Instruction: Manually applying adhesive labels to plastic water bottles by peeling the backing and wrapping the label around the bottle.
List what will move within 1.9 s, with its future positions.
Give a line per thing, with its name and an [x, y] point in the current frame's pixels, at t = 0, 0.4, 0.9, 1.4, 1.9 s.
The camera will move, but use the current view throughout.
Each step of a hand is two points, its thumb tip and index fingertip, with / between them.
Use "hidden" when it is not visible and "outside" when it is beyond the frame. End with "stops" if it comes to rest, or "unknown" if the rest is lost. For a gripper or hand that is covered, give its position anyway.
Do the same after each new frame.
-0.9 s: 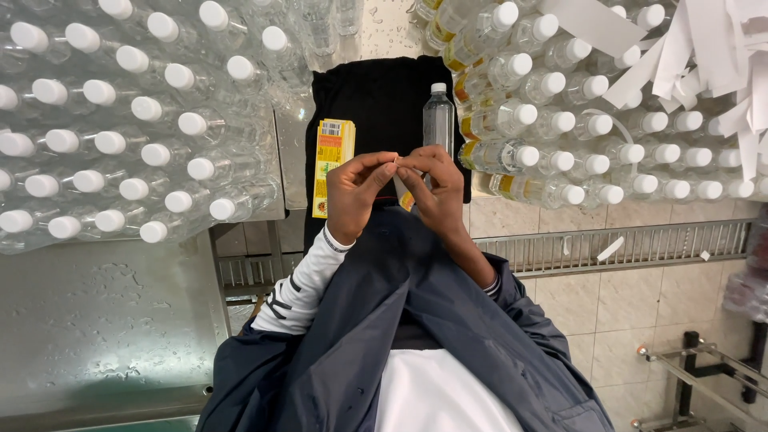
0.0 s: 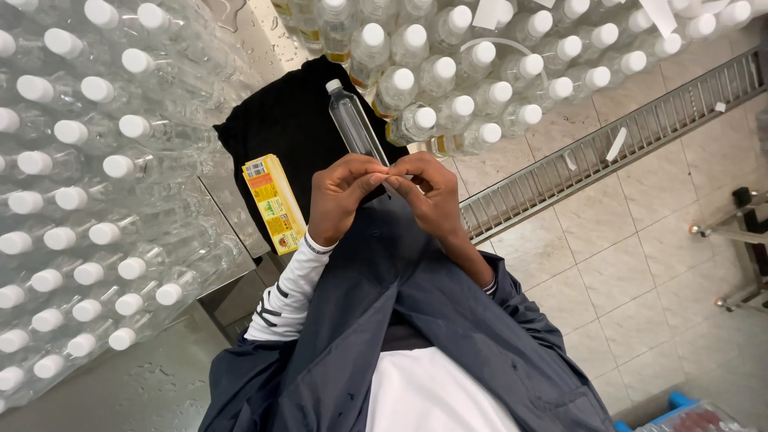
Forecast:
yellow adhesive label: [389, 188] [440, 191] [542, 152] [576, 121] [302, 177]
left hand: [382, 173]/[385, 167] [441, 169]/[444, 165] [522, 77]/[515, 80] outside [298, 194]/[292, 186]
right hand: [390, 176]/[390, 170] [444, 176]/[446, 171] [554, 176]/[553, 172] [625, 171]/[617, 165] [349, 216]/[335, 183]

